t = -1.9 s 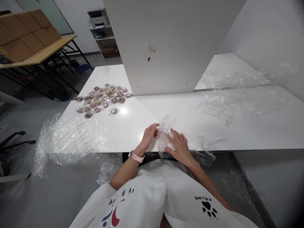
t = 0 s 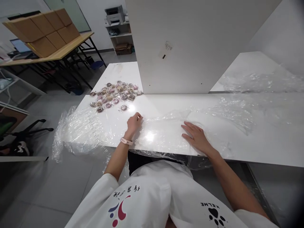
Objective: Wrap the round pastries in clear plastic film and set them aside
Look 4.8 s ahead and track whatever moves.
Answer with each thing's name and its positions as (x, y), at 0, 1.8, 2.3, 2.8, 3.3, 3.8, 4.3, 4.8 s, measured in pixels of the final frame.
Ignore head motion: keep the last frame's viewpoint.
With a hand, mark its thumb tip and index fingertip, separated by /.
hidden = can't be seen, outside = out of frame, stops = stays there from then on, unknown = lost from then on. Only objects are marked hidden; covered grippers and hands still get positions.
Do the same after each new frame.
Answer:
clear plastic film sheet: (166, 132) (161, 125) (161, 125) (168, 130) (168, 132) (164, 129) (166, 130) (163, 129)
pair of round pastries: hidden (102, 84) (173, 129) (168, 137) (168, 137) (167, 136) (167, 135) (164, 131)
left hand: (142, 117)/(142, 120) (103, 77)/(101, 79) (174, 139)/(174, 123) (154, 149)/(153, 149) (150, 136)/(150, 136) (164, 144)/(168, 135) (160, 133)/(157, 136) (159, 137)/(161, 132)
right hand: (184, 134)/(181, 126) (170, 118)/(168, 112) (188, 110)/(185, 106) (189, 158)/(183, 153) (191, 139)/(192, 143) (180, 123)/(177, 120) (175, 133)/(173, 136) (170, 138)/(167, 130)

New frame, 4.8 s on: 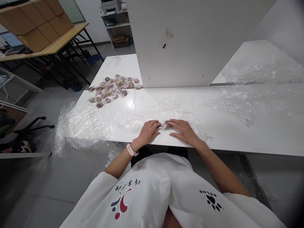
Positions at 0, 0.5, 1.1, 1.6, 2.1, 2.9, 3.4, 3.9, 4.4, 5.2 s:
clear plastic film sheet: (164, 122) (164, 124) (163, 119) (162, 117) (163, 116) (173, 132) (179, 135) (234, 74) hidden hidden
pair of round pastries: (164, 125) (164, 126) (163, 118) (162, 116) (161, 114) (170, 131) (177, 135) (233, 72) hidden hidden
clear plastic film sheet: (236, 105) (236, 105) (236, 105) (236, 105) (236, 105) (236, 105) (236, 105) (236, 105) (236, 105) (209, 120)
left hand: (160, 131)/(162, 126) (156, 121)/(155, 121) (155, 116)/(154, 113) (155, 115)/(156, 110) (163, 113)/(165, 111) (174, 133)/(169, 124) (173, 140)/(174, 132) (150, 130)/(151, 125) (150, 130)/(150, 125) (169, 126)/(169, 125)
right hand: (171, 131)/(167, 124) (174, 120)/(173, 120) (171, 115)/(172, 116) (170, 116)/(172, 116) (167, 119)/(171, 117) (171, 126)/(169, 123) (176, 137)/(172, 134) (238, 69)/(238, 72) (219, 78)/(228, 76) (234, 120)/(233, 116)

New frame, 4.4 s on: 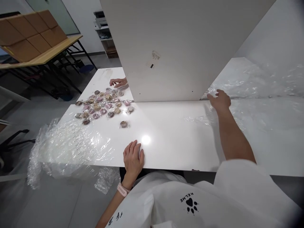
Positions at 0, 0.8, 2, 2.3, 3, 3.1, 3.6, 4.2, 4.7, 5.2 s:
clear plastic film sheet: (211, 115) (201, 140) (162, 147) (162, 142) (156, 142) (156, 142) (156, 142) (164, 149) (164, 143) (160, 142)
round pastry: (124, 124) (124, 124) (124, 124) (124, 124) (120, 114) (123, 111) (135, 116) (151, 149) (140, 147) (148, 148)
round pastry: (130, 110) (130, 110) (130, 110) (130, 110) (130, 110) (130, 109) (141, 112) (159, 148) (145, 147) (154, 148)
left hand: (141, 151)/(141, 144) (161, 146)/(160, 144) (143, 133)/(141, 135) (129, 136)/(128, 137) (123, 115)/(127, 110) (126, 111)/(129, 105) (143, 118)/(143, 110) (157, 151)/(162, 142) (144, 148)/(149, 139) (153, 148)/(158, 141)
right hand: (208, 94)/(216, 93) (226, 144)/(224, 138) (177, 173)/(171, 168) unknown

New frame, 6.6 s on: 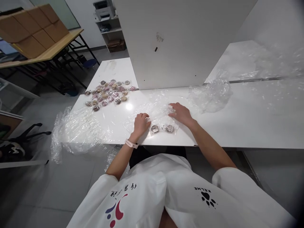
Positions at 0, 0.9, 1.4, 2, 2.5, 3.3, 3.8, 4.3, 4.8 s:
clear plastic film sheet: (161, 115) (161, 117) (162, 117) (161, 114) (161, 121) (165, 118) (169, 131) (167, 137) (170, 133)
round pastry: (155, 129) (154, 129) (154, 124) (154, 115) (155, 123) (160, 114) (167, 129) (164, 137) (168, 133)
round pastry: (169, 129) (166, 126) (168, 123) (164, 114) (166, 122) (167, 119) (172, 130) (169, 137) (173, 133)
left hand: (148, 121)/(148, 118) (152, 125)/(151, 120) (148, 122)/(148, 125) (155, 120)/(157, 115) (150, 117)/(151, 113) (159, 115)/(162, 116) (166, 127)/(168, 131) (169, 130)/(166, 131) (163, 126)/(167, 126)
right hand: (169, 113)/(170, 109) (173, 122)/(172, 118) (177, 121)/(175, 124) (165, 122)/(163, 115) (170, 116)/(170, 113) (166, 122)/(170, 121) (177, 121)/(169, 124) (171, 132)/(164, 126) (176, 136)/(172, 127)

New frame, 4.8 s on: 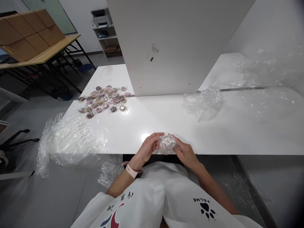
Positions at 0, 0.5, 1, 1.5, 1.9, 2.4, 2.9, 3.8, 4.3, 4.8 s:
clear plastic film sheet: (167, 143) (250, 91) (225, 88) (205, 86) (205, 86) hidden hidden hidden hidden hidden
round pastry: (165, 142) (247, 92) (223, 88) (204, 85) hidden hidden hidden hidden hidden hidden
round pastry: (169, 142) (252, 91) (227, 87) (208, 84) hidden hidden hidden hidden hidden hidden
clear plastic film sheet: (204, 104) (204, 104) (204, 104) (201, 115) (151, 133) (153, 142) (170, 138) (151, 131) stops
round dark pastry: (113, 109) (113, 109) (113, 109) (113, 109) (113, 109) (113, 109) (113, 109) (114, 111) (113, 112) (122, 112)
round golden pastry: (123, 108) (123, 108) (123, 108) (123, 108) (123, 108) (123, 108) (123, 108) (122, 109) (110, 112) (116, 113)
left hand: (160, 135)/(163, 135) (144, 139)/(145, 134) (143, 139)/(144, 134) (144, 139)/(145, 134) (136, 122)/(142, 122) (144, 127)/(143, 129) (133, 133)/(133, 134) (126, 111)/(125, 109) (116, 115)/(118, 111) (121, 112)/(122, 109)
right hand: (172, 145)/(169, 135) (247, 90)/(248, 87) unknown

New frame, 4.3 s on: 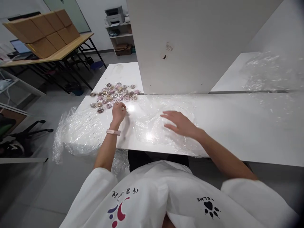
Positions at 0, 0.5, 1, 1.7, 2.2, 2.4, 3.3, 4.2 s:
clear plastic film sheet: (166, 125) (166, 125) (166, 125) (166, 125) (182, 129) (179, 129) (174, 125) (172, 138)
round dark pastry: (122, 108) (131, 109) (130, 106) (182, 135) (182, 135) (182, 135) (174, 131) (174, 149)
round golden pastry: (120, 108) (125, 109) (126, 105) (174, 137) (174, 137) (174, 137) (166, 131) (164, 149)
left hand: (125, 111)/(127, 108) (130, 109)/(131, 105) (134, 105)/(133, 102) (166, 149)/(166, 132) (148, 140)/(147, 142) (147, 133)/(146, 136) (166, 131)/(168, 127) (154, 148)/(156, 148)
right hand: (164, 124)/(159, 116) (180, 144)/(176, 135) (202, 149)/(200, 134) (264, 148)/(276, 145) (197, 143)/(195, 146) (186, 144)/(187, 141) (180, 130)/(176, 126) (187, 152)/(181, 152)

